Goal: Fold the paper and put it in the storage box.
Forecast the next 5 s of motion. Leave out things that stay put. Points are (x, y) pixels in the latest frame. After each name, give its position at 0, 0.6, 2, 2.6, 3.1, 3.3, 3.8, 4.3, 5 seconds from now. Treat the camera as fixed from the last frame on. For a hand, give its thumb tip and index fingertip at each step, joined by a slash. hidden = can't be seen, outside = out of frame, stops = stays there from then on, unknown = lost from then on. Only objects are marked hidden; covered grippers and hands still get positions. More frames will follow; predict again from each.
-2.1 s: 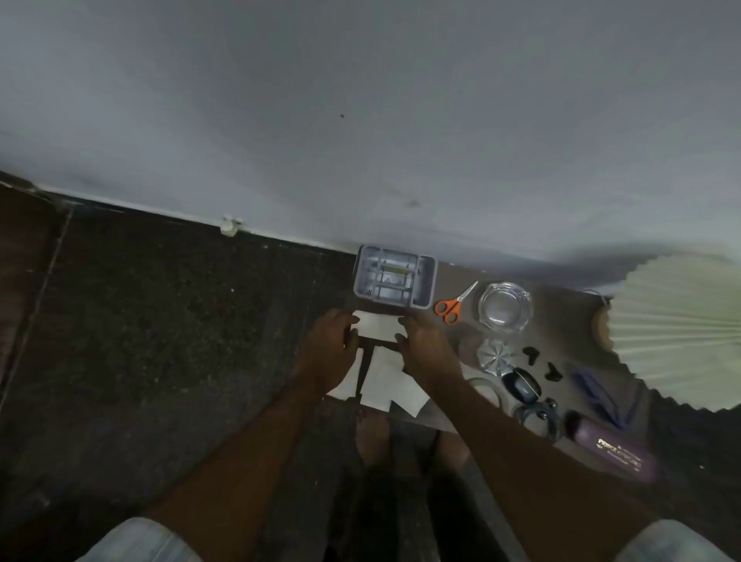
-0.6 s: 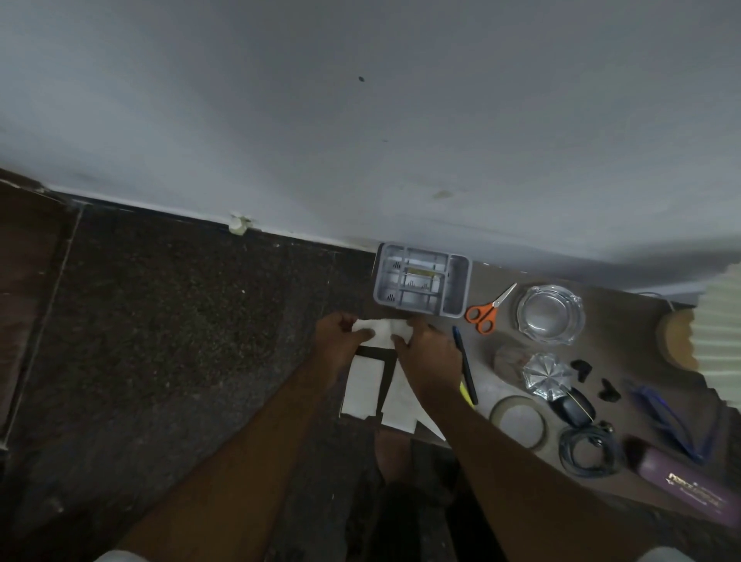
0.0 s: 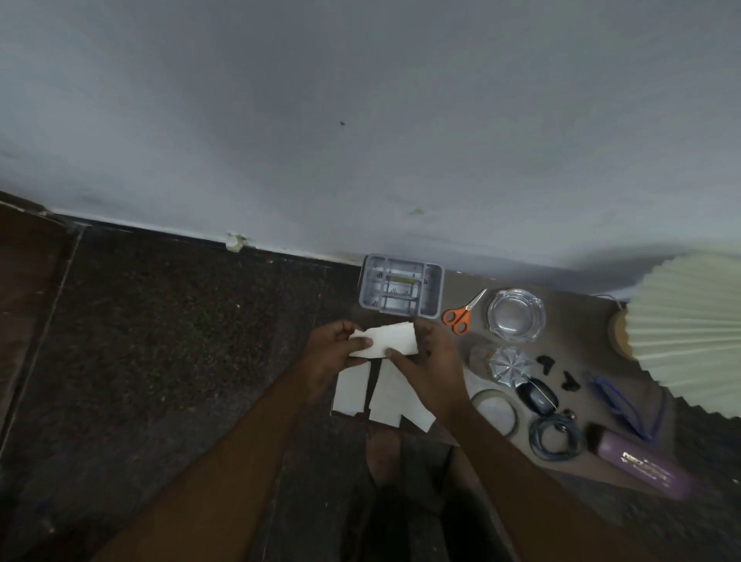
folded white paper: (384, 341) (402, 320) (415, 252) (405, 253) (401, 261) stops
folded white paper: (351, 388) (351, 388) (351, 388) (351, 388) (351, 388) (351, 388) (351, 388) (351, 388) (342, 370)
left hand: (371, 345)/(366, 336) (388, 327)/(385, 310) (403, 253)/(405, 238) (397, 261)/(394, 251) (386, 263)/(384, 252) (382, 265)/(380, 253) (351, 324)/(350, 317) (337, 384)/(331, 379) (336, 374)/(328, 365)
right hand: (388, 352)/(410, 323) (425, 326)/(428, 316) (435, 255)/(433, 251) (421, 262)/(414, 261) (414, 270)/(417, 258) (414, 272)/(418, 256) (394, 324)/(397, 319) (361, 385)/(368, 368) (347, 374)/(359, 352)

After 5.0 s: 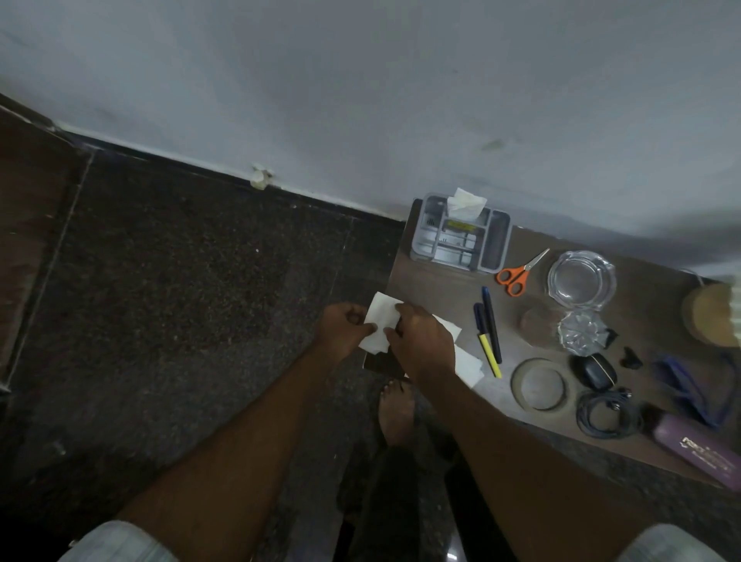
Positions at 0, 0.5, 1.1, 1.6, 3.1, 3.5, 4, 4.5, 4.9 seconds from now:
folded white paper: (381, 322) (401, 296) (442, 271) (475, 227) (463, 227) (470, 231) (467, 242) stops
folded white paper: (468, 367) (468, 367) (468, 367) (468, 367) (468, 367) (468, 367) (468, 367) (454, 365) (450, 362)
left hand: (374, 326)/(363, 316) (395, 304)/(392, 293) (439, 283)/(436, 268) (460, 235)/(454, 223) (448, 228)/(452, 212) (442, 233)/(449, 224) (421, 331)/(422, 327) (432, 366)/(428, 353) (429, 366)/(427, 353)
right hand: (387, 327)/(399, 305) (416, 301)/(415, 304) (447, 284)/(447, 279) (490, 232)/(501, 235) (478, 231)/(475, 220) (483, 239)/(488, 222) (464, 323)/(466, 319) (451, 364)/(458, 339) (444, 361)/(453, 344)

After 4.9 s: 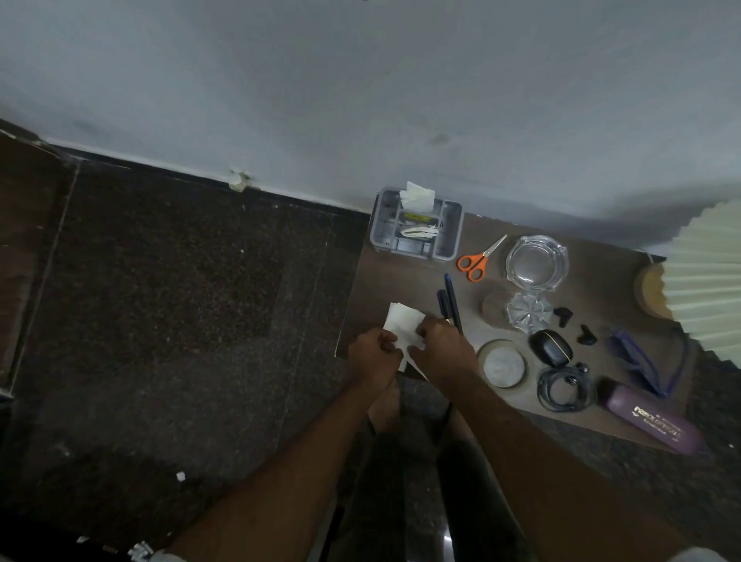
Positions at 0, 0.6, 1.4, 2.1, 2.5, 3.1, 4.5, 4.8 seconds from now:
folded white paper: (412, 346) (414, 345) (440, 265) (460, 246) (459, 237) (480, 203) (459, 221) (453, 225)
left hand: (395, 351)/(393, 340) (383, 333)/(385, 333) (428, 258)/(423, 250) (452, 235)/(445, 226) (453, 227)/(446, 218) (479, 188)/(482, 171) (447, 226)/(460, 213) (441, 226)/(455, 211)
right hand: (409, 346)/(418, 330) (414, 340)/(420, 342) (447, 272)/(458, 278) (466, 256)/(472, 263) (469, 244)/(471, 250) (485, 199)/(486, 201) (448, 243)/(448, 237) (451, 245)/(451, 233)

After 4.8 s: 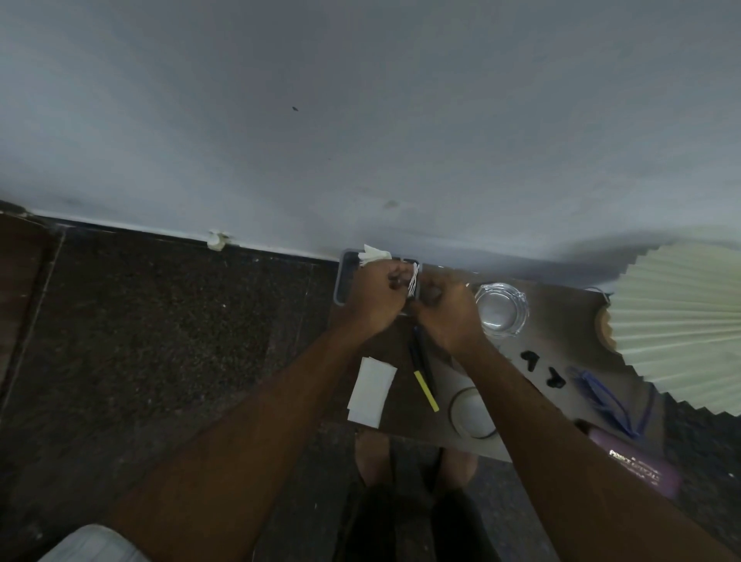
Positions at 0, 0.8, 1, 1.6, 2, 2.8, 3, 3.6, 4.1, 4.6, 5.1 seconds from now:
folded white paper: (372, 392) (372, 392) (372, 392) (364, 386) (345, 373) (327, 358) (333, 349) (349, 329) (345, 293) (343, 263) (346, 257)
left hand: (397, 285)/(410, 269) (364, 362)/(368, 355) (348, 385)/(353, 375) (340, 386)/(343, 373) (319, 374)/(316, 360) (316, 351)/(315, 349) (322, 347)/(322, 340) (347, 335)/(339, 318) (330, 294)/(330, 290) (315, 277)/(327, 262) (325, 265)/(337, 249)
right hand: (408, 302)/(407, 291) (402, 352)/(404, 343) (393, 385)/(396, 378) (373, 395)/(383, 368) (354, 381)/(363, 354) (333, 362)/(345, 341) (337, 350)/(343, 344) (353, 316)/(355, 323) (354, 286)/(365, 274) (373, 282)/(347, 263) (370, 271)/(351, 258)

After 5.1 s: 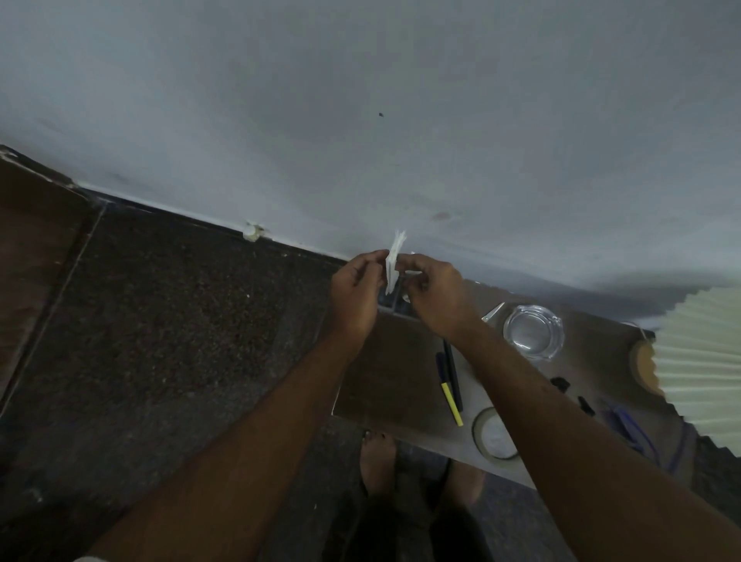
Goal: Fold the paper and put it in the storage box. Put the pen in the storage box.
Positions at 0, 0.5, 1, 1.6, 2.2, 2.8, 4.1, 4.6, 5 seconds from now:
folded white paper: (394, 262) (391, 268) (383, 280) stops
short yellow pen: (452, 404) (452, 404) (452, 404) (452, 404) (452, 404) (452, 404) (424, 358) (428, 306) (422, 309)
left hand: (376, 267)/(391, 253) (370, 271)/(383, 262) (370, 277)/(376, 269) (373, 291)/(373, 281) (423, 373)/(426, 363) (436, 401)/(442, 395) (413, 361)/(416, 356) (402, 325)/(410, 318) (395, 335)/(403, 327)
right hand: (417, 278)/(399, 263) (399, 292)/(386, 278) (399, 292)/(386, 290) (394, 294)/(396, 278) (448, 376)/(455, 356) (461, 406)/(464, 395) (421, 357)/(432, 361) (427, 312)/(429, 305) (422, 312)/(426, 305)

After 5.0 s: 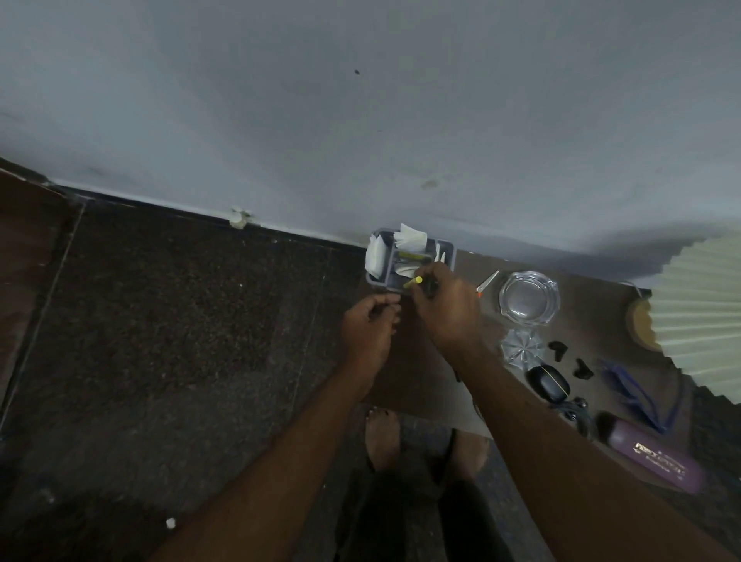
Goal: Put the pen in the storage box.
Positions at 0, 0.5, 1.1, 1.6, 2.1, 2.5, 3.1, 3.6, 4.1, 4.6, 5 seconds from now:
short yellow pen: (415, 282) (398, 285) stops
dark blue pen: (468, 346) (468, 346) (468, 346) (468, 346) (492, 337) (489, 336) (477, 335) (473, 354) (457, 360) (464, 356) (495, 366)
dark blue pen cap: (439, 339) (439, 339) (439, 339) (439, 339) (437, 332) (436, 331) (416, 324) (399, 316) (391, 314) (410, 318) (435, 319)
left hand: (389, 310)/(397, 301) (392, 313)/(400, 305) (419, 331)/(423, 325) (431, 354)/(435, 351) (446, 334)/(437, 340) (445, 328)/(437, 341) (432, 334)/(429, 341) (403, 317)/(399, 318) (394, 313)/(390, 312) (413, 315)/(410, 314) (437, 327)/(435, 320)
right hand: (414, 284)/(419, 276) (417, 282)/(418, 276) (441, 312)/(442, 312) (458, 367)/(457, 362) (459, 362)/(455, 354) (458, 355)/(456, 345) (448, 344)/(447, 331) (438, 358)/(433, 348) (435, 357)/(432, 347) (435, 351)/(428, 347) (443, 299)/(433, 335)

